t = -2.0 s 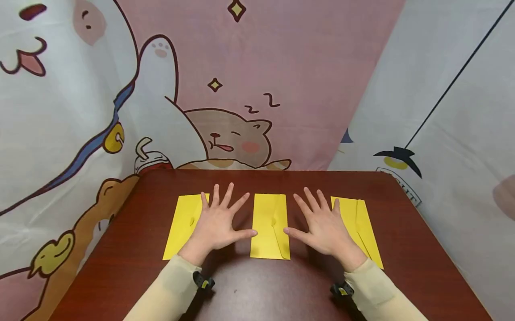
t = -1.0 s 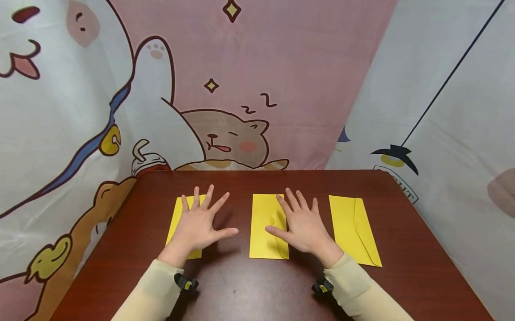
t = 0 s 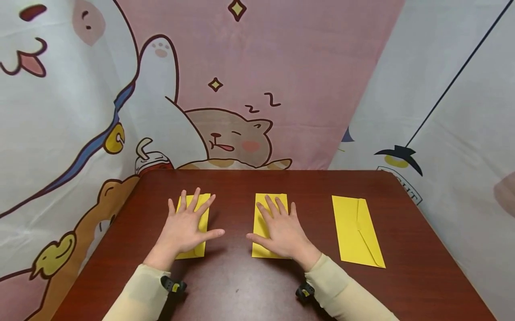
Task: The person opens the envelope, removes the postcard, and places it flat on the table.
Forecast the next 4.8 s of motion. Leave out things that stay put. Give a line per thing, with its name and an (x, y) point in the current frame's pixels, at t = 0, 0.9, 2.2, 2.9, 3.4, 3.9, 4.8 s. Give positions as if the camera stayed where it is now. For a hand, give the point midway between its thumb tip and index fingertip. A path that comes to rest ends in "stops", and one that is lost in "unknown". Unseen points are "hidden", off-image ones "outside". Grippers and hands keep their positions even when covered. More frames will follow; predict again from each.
right hand: (258, 219) (243, 228) (219, 227) (204, 229) (201, 232) (204, 233) (218, 222)

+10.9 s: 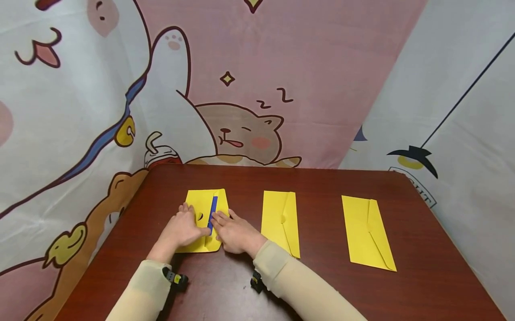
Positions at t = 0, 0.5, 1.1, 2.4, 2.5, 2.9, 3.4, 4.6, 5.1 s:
right hand: (219, 230) (218, 231) (218, 231) (219, 231) (219, 231) (223, 232) (224, 231) (231, 216) (231, 218)

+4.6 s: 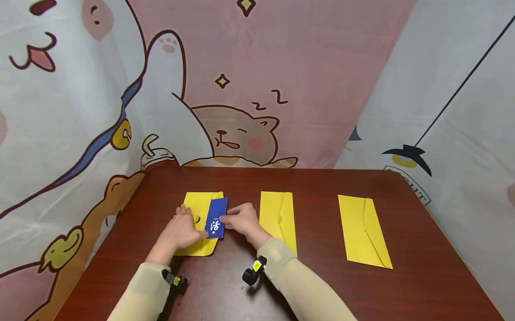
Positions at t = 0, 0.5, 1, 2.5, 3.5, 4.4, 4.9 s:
blue postcard with white characters: (216, 218) (216, 218) (216, 219) (222, 219) (238, 214) (239, 219) (237, 220)
right hand: (228, 217) (228, 219) (228, 221) (241, 220) (258, 215) (259, 220) (258, 223)

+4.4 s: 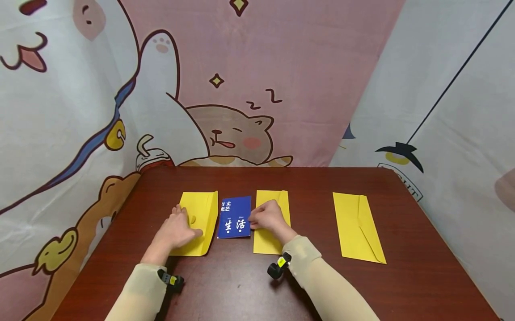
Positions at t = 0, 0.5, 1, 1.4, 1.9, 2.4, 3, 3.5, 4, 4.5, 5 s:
left hand: (196, 221) (196, 221) (197, 220) (199, 211) (242, 205) (260, 210) (268, 219) (272, 223) (272, 225) unknown
right hand: (255, 219) (253, 221) (260, 218) (276, 209) (280, 210) (281, 214) (282, 218) (282, 219) (283, 221) (284, 219) (287, 217)

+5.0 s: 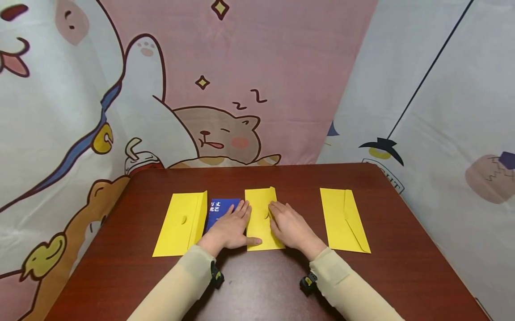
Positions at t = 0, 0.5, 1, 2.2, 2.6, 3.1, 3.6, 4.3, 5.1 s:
right hand: (275, 213) (282, 208) (289, 207) (293, 209) (292, 212) (291, 214) (290, 215) (290, 216) (286, 218)

